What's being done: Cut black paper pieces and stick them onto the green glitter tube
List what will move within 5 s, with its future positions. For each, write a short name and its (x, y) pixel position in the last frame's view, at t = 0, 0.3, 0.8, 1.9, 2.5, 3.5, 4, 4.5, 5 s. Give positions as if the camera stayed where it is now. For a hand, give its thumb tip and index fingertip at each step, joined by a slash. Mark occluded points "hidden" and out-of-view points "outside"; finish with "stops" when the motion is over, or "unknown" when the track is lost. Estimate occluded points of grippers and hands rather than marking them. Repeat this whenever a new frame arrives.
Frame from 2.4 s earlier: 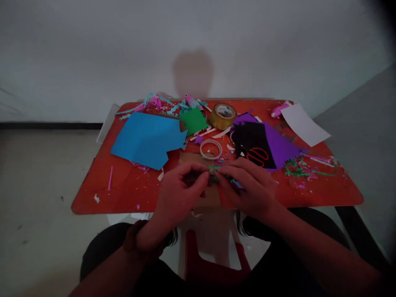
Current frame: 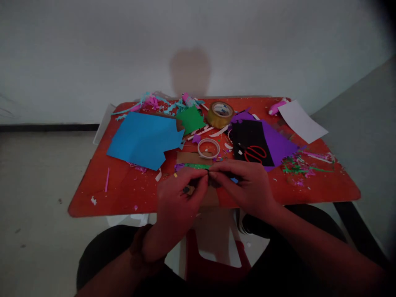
small black paper piece: (208, 172) (208, 173) (208, 172) (209, 172) (209, 172) (206, 170) (209, 182) (188, 184) (178, 170)
left hand: (204, 176)/(211, 176) (204, 176)/(210, 176) (204, 176)/(209, 176) (204, 176)/(210, 176) (204, 175)/(209, 175) (203, 173)/(203, 174) (205, 184)/(204, 186) (184, 189)/(186, 187) (161, 178)/(164, 174)
right hand: (212, 173)/(206, 177) (212, 174)/(207, 178) (212, 173)/(207, 177) (212, 174)/(206, 177) (214, 173)/(208, 176) (223, 166)/(222, 172) (223, 166)/(217, 166) (195, 184)/(193, 186) (183, 173)/(183, 174)

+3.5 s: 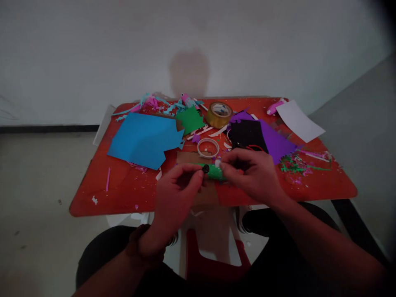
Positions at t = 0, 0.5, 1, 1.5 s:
small black paper piece: (205, 168) (209, 180) (189, 182) (178, 169)
left hand: (202, 171)/(202, 172) (205, 182)/(204, 183) (184, 187)/(187, 185) (162, 176)/(165, 172)
right hand: (222, 164)/(221, 170) (223, 164)/(217, 165) (195, 182)/(193, 184) (183, 172)/(183, 173)

